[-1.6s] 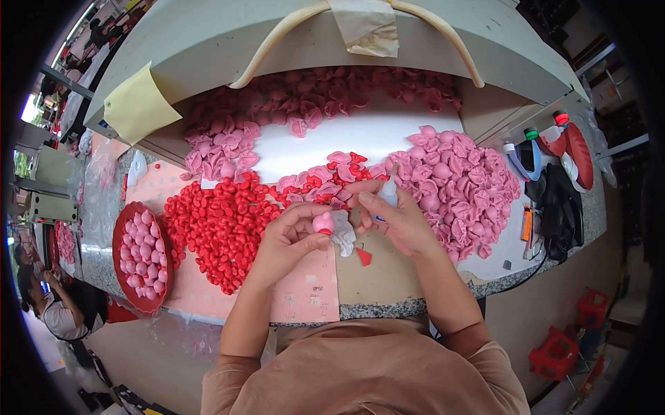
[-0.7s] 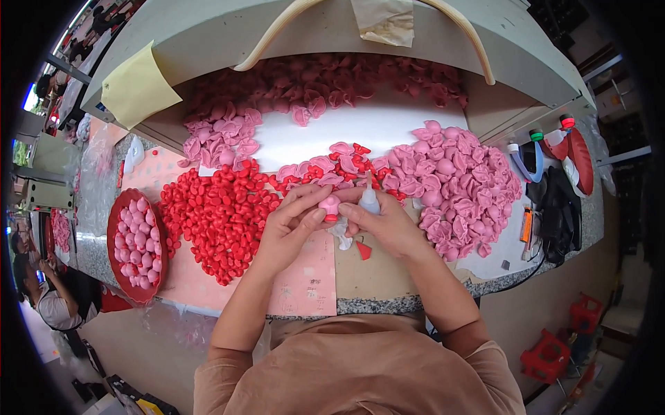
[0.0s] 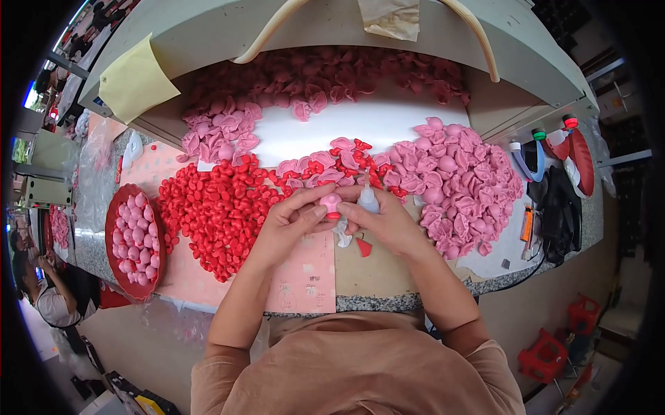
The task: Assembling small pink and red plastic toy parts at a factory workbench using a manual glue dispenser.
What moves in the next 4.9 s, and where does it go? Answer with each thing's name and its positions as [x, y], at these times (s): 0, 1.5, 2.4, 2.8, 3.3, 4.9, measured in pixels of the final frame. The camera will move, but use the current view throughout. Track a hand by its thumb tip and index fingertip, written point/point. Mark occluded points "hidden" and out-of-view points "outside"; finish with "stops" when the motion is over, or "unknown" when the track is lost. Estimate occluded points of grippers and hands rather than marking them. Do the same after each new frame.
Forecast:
left hand: [322, 210]/[328, 186] [324, 209]/[330, 187] [324, 210]/[330, 189] [323, 212]/[329, 190] [324, 213]/[329, 192] [324, 213]/[331, 199]

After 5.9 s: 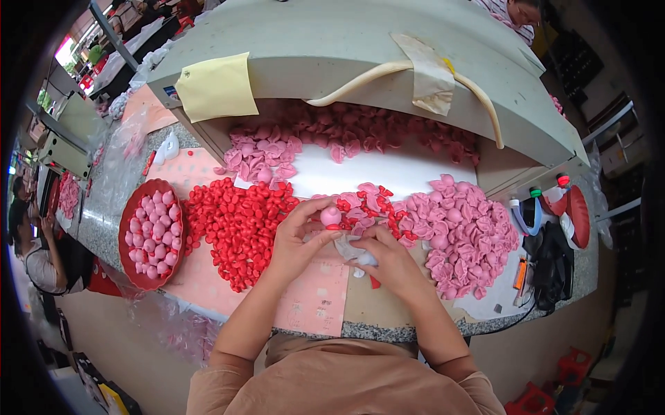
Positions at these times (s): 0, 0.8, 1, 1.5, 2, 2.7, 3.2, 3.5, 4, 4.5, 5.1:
pink toy part with red bow: [330, 217] [345, 230] [342, 231] [345, 229] [355, 237] [314, 206] [349, 231] [349, 237] [357, 245] [360, 245] [345, 225]
small translucent glue bottle: [365, 259] [395, 250] [375, 260] [384, 255] [387, 240] [359, 272] [402, 244] [387, 242] [391, 235] [392, 232] [406, 241]
crumpled white tissue: [349, 249] [366, 228] [356, 229] [354, 262] [354, 262] [345, 266] [370, 235] [360, 245] [370, 253] [375, 256] [381, 278]
left hand: [336, 234]/[330, 203] [344, 243]/[347, 213] [345, 244]/[348, 217] [342, 245]/[342, 214] [345, 245]/[352, 225] [322, 225]/[313, 193] [349, 246]/[353, 216] [352, 250]/[356, 220] [357, 253]/[360, 224] [359, 254]/[362, 225] [347, 245]/[345, 214]
right hand: [359, 263]/[358, 247] [380, 240]/[378, 223] [364, 259]/[354, 233] [368, 253]/[362, 238] [362, 242]/[356, 227] [355, 270]/[350, 256] [377, 238]/[378, 230] [363, 243]/[369, 234] [366, 232]/[373, 230] [365, 235]/[374, 231] [387, 242]/[385, 238]

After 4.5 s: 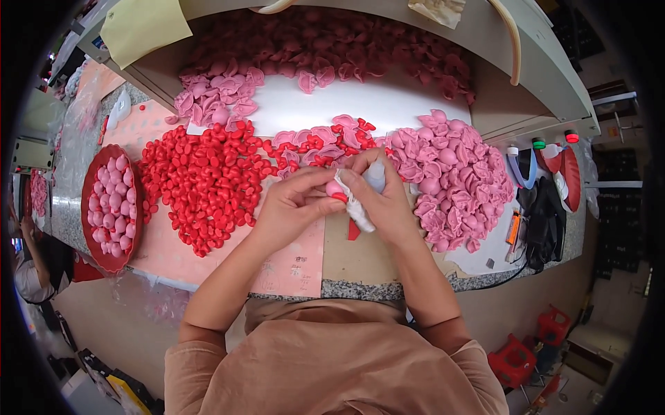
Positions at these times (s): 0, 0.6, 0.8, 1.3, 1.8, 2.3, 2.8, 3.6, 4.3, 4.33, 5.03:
pink toy part with red bow: [336, 191] [317, 168] [325, 178] [334, 187] [340, 198] [330, 183] [331, 184] [329, 185] stops
small translucent glue bottle: [375, 175] [393, 187] [379, 178] [366, 178] [360, 180] [372, 179] [369, 181] stops
crumpled white tissue: [354, 204] [363, 230] [327, 250] stops
left hand: [335, 202]/[338, 166] [320, 191]/[317, 154] [324, 196]/[322, 160] [331, 202]/[333, 170] [337, 209]/[344, 180] [329, 200]/[331, 166] [321, 188]/[328, 168] stops
right hand: [342, 179]/[352, 174] [369, 188]/[366, 183] [352, 180]/[343, 164] [343, 183]/[337, 177] [335, 186]/[338, 184] [347, 184]/[337, 177] [345, 188]/[337, 178] [343, 189]/[335, 179] stops

